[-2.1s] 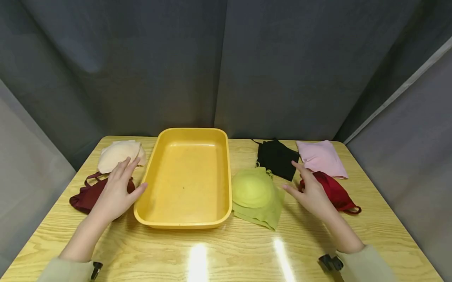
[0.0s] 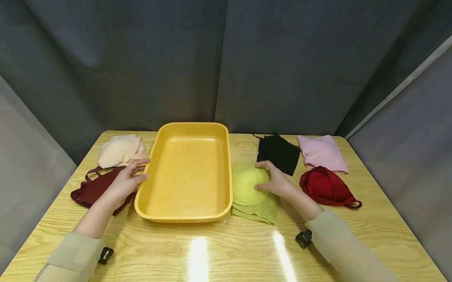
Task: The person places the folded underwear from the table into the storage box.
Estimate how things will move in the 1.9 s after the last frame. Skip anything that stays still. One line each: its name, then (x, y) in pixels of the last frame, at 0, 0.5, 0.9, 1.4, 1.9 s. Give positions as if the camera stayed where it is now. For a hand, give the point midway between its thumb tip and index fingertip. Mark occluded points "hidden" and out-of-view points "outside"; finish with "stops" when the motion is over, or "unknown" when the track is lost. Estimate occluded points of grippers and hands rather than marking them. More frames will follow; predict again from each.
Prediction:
yellow-green folded bra: (254, 190) (257, 185) (262, 179) (261, 170) (245, 161)
right hand: (261, 176) (264, 171) (272, 165) (273, 154) (257, 145)

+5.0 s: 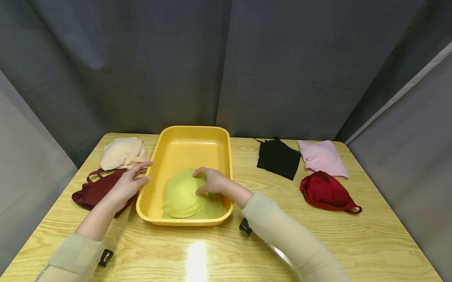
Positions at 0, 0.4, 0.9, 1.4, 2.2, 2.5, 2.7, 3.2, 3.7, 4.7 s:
right hand: (202, 183) (203, 181) (206, 173) (216, 164) (255, 156) (272, 151) (286, 151) (312, 155) (330, 160) (337, 166)

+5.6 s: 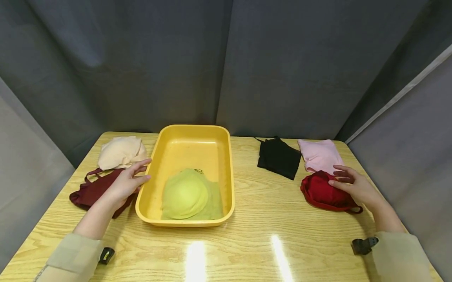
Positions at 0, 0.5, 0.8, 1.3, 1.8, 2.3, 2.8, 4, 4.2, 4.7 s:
bright red folded bra: (327, 191) (326, 192) (326, 194) (326, 194) (326, 194) (326, 190) (325, 182) (316, 157) (312, 152) (304, 140)
right hand: (336, 173) (333, 176) (333, 178) (332, 176) (331, 177) (329, 175) (329, 167) (321, 141) (318, 136) (310, 125)

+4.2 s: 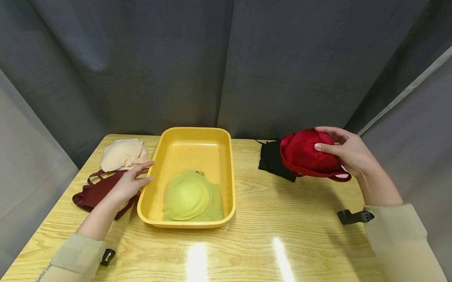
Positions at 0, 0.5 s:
bright red folded bra: (311, 154) (302, 142)
right hand: (318, 138) (310, 127)

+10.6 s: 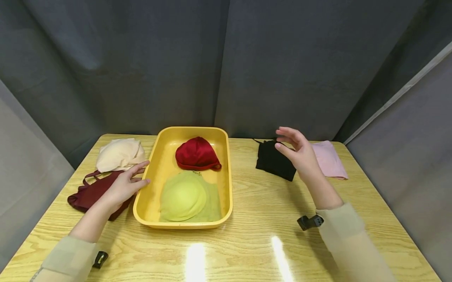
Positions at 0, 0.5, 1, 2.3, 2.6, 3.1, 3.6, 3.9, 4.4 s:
right hand: (283, 137) (293, 141) (294, 143) (293, 148) (290, 149) (288, 150) (286, 153) stops

